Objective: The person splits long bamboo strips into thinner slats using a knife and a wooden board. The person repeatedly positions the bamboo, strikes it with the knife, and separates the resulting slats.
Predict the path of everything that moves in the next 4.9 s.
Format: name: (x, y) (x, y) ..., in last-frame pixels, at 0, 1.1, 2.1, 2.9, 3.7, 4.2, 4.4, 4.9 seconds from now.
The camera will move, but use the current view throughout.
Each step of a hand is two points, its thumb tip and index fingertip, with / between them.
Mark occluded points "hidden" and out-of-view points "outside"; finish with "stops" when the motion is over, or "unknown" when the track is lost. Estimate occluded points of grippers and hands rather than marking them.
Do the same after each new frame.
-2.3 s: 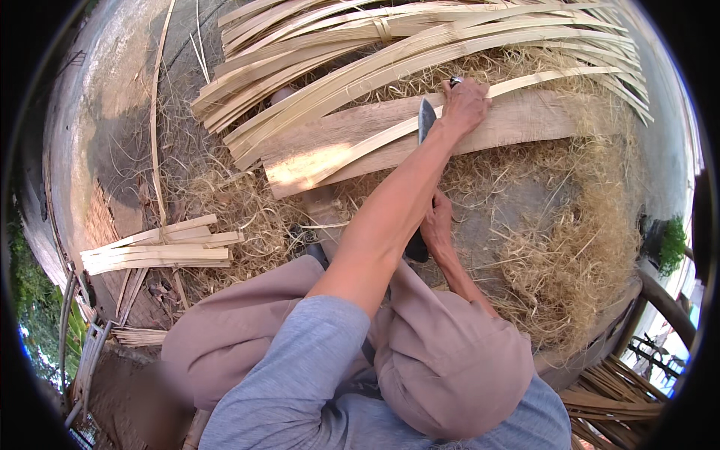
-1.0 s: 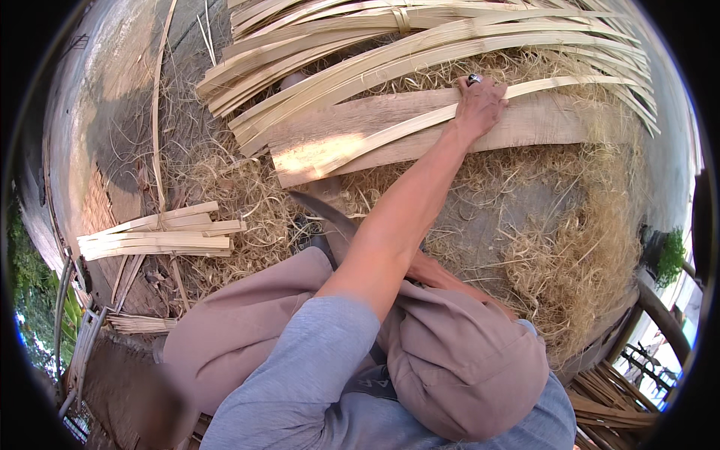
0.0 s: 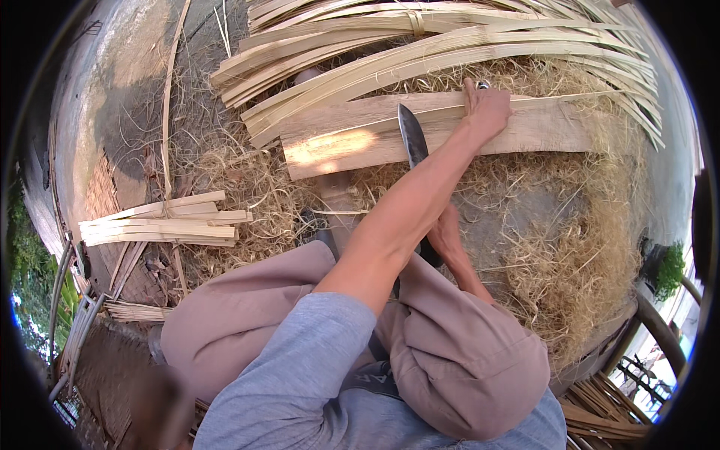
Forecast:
large knife with black handle: (416, 148) (353, 172) (410, 165) (385, 181) (525, 195) (498, 156) (422, 186) (505, 147)
long pale bamboo strip: (456, 108) (454, 109) (493, 115) (486, 113) (507, 119) (505, 137) (506, 134) (494, 137)
left hand: (510, 109)/(500, 112) (502, 100)/(499, 106) (494, 151)/(511, 102) (490, 146)/(509, 98) (414, 128)/(411, 102) (376, 183)/(367, 195) (369, 178)/(360, 195) (325, 200)/(317, 215)
right hand: (422, 199)/(416, 203) (370, 208)/(376, 204) (412, 203)/(413, 196) (399, 210)/(401, 204) (507, 207)/(514, 197) (483, 174)/(494, 181) (436, 219)/(452, 215) (499, 177)/(509, 184)

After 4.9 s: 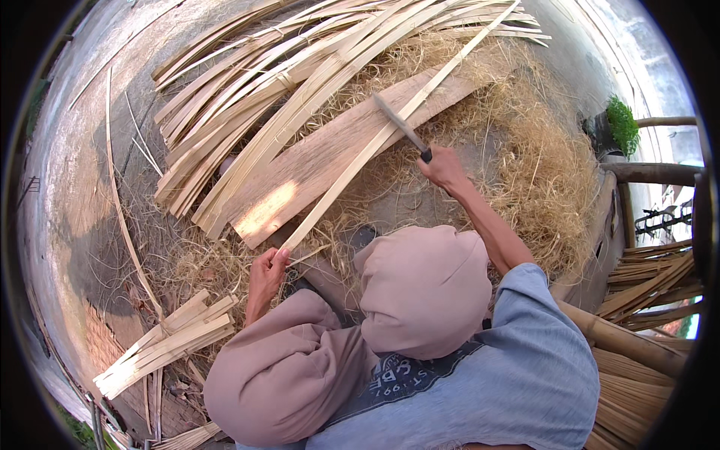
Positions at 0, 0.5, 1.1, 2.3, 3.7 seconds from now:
large knife with black handle: (409, 134) (359, 189) (394, 154) (389, 143) (391, 142)
left hand: (287, 253)/(288, 269) (305, 225)/(311, 238) (301, 220)/(308, 234) (309, 219)/(301, 229) (291, 201)/(281, 194)
right hand: (419, 160)/(430, 161) (375, 217)/(385, 209) (406, 185)/(418, 184) (405, 176)/(417, 171) (393, 170)/(405, 171)

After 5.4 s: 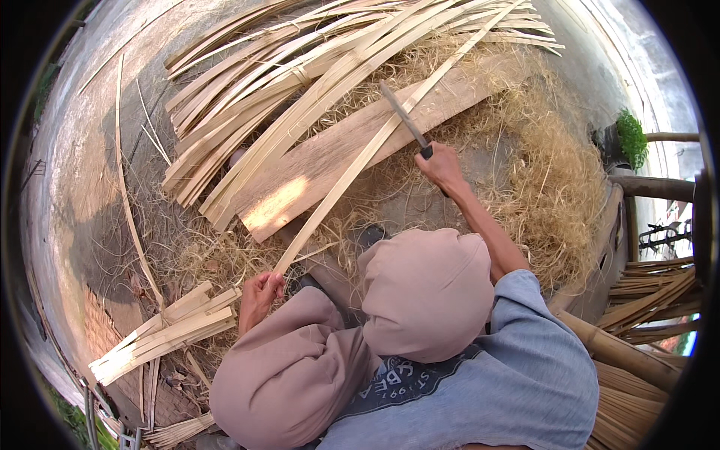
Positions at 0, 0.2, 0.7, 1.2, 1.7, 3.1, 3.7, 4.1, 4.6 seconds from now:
large knife with black handle: (413, 128) (413, 137) (361, 207) (449, 116) (440, 119) (345, 220) (365, 181) (448, 114) (411, 132)
long pale bamboo strip: (377, 143) (361, 164) (364, 163) (366, 158) (370, 154) (352, 174) (349, 176) (351, 182) (351, 175)
left hand: (280, 276)/(283, 287) (260, 304)/(266, 315) (305, 235)/(300, 259) (266, 280)/(266, 299) (278, 277)/(272, 266) (308, 238)/(303, 230) (287, 263)/(284, 253) (270, 295)/(273, 300) (301, 246)/(293, 258)
right hand: (416, 164)/(426, 165) (427, 166)/(438, 170) (392, 213)/(404, 207) (447, 148)/(457, 151) (442, 150)/(452, 148) (379, 230)/(389, 219) (402, 193)/(414, 186) (451, 137)/(460, 145) (425, 162)/(434, 160)

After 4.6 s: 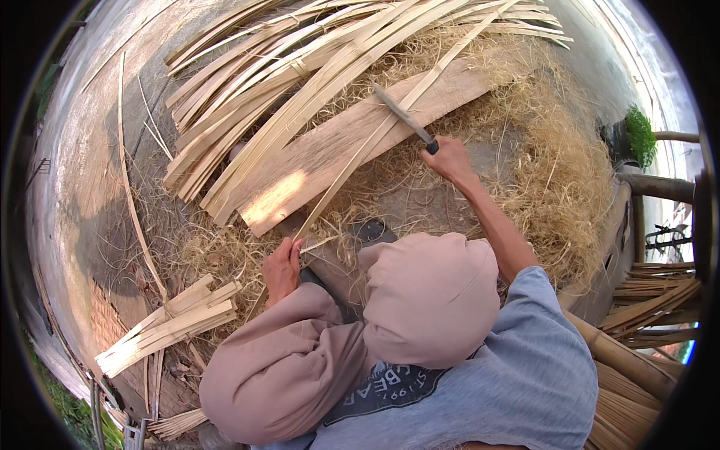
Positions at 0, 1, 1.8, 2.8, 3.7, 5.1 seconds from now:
large knife with black handle: (412, 124) (392, 161) (453, 100) (476, 100) (368, 188) (380, 152)
long pale bamboo strip: (351, 168) (359, 170) (344, 186) (344, 184) (329, 197) (330, 189)
left hand: (299, 241)/(292, 252) (313, 228)/(309, 252) (295, 259)/(290, 259) (307, 229)/(306, 226) (293, 243)/(289, 268) (291, 235)/(286, 251)
right hand: (426, 154)/(436, 153) (401, 193)/(411, 185) (447, 126)/(458, 133) (464, 125)/(472, 133) (400, 198)/(411, 192) (396, 182)/(405, 175)

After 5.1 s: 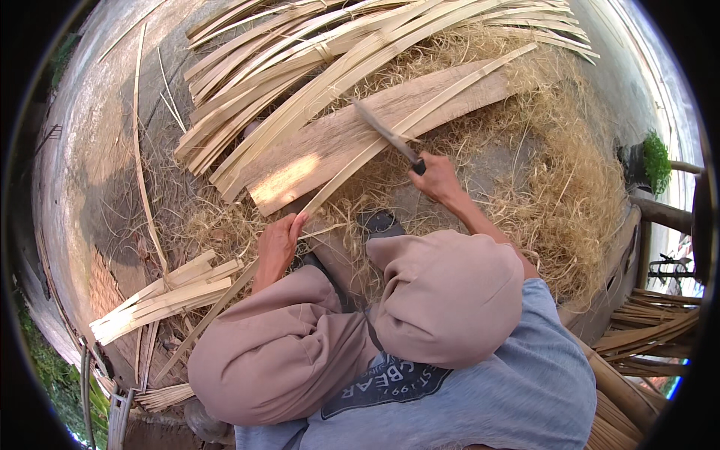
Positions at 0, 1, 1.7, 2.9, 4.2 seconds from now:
large knife with black handle: (397, 143) (363, 190) (454, 109) (449, 112) (397, 148)
long pale bamboo strip: (343, 175) (345, 178) (348, 175) (336, 186) (322, 192)
left hand: (300, 218)/(292, 233) (313, 214)/(310, 206) (309, 214)/(307, 212) (283, 244)/(275, 254) (319, 202)/(314, 196)
right hand: (410, 175)/(420, 169) (395, 208)/(406, 198) (458, 141)/(469, 143) (445, 144)/(455, 146) (403, 185)/(418, 180)

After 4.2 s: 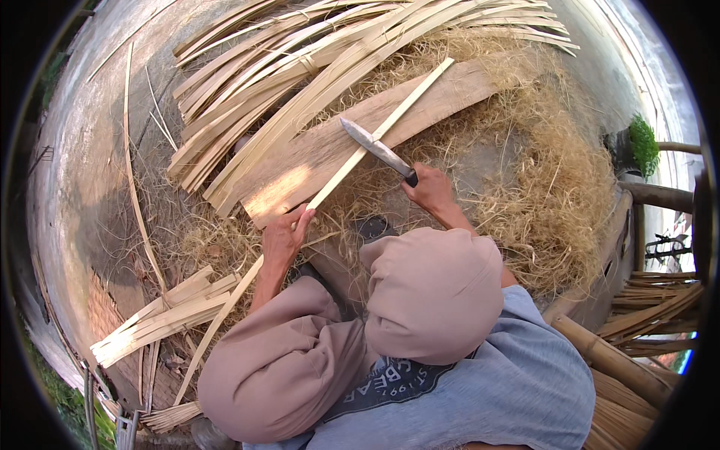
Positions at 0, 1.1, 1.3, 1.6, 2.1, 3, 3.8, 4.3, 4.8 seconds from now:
large knife with black handle: (386, 155) (358, 196) (394, 146) (425, 120) (481, 101) (412, 147) (465, 106) (362, 196) (392, 155)
long pale bamboo strip: (315, 202) (319, 203) (318, 199) (314, 204) (314, 208) (320, 204) (309, 217) (323, 202) (317, 206)
left hand: (313, 213)/(307, 207) (315, 215)/(301, 228) (315, 210)/(302, 223) (309, 217)/(298, 230) (302, 227)/(291, 239) (314, 217)/(309, 198) (304, 236)/(297, 217) (319, 210)/(315, 201) (314, 210)/(312, 208)
right hand: (394, 191)/(408, 185) (392, 201)/(406, 195) (407, 184)/(420, 179) (431, 156)/(444, 156) (473, 127)/(485, 135) (419, 181)/(430, 180) (467, 133)/(478, 138) (394, 205)/(405, 198) (421, 175)/(434, 176)

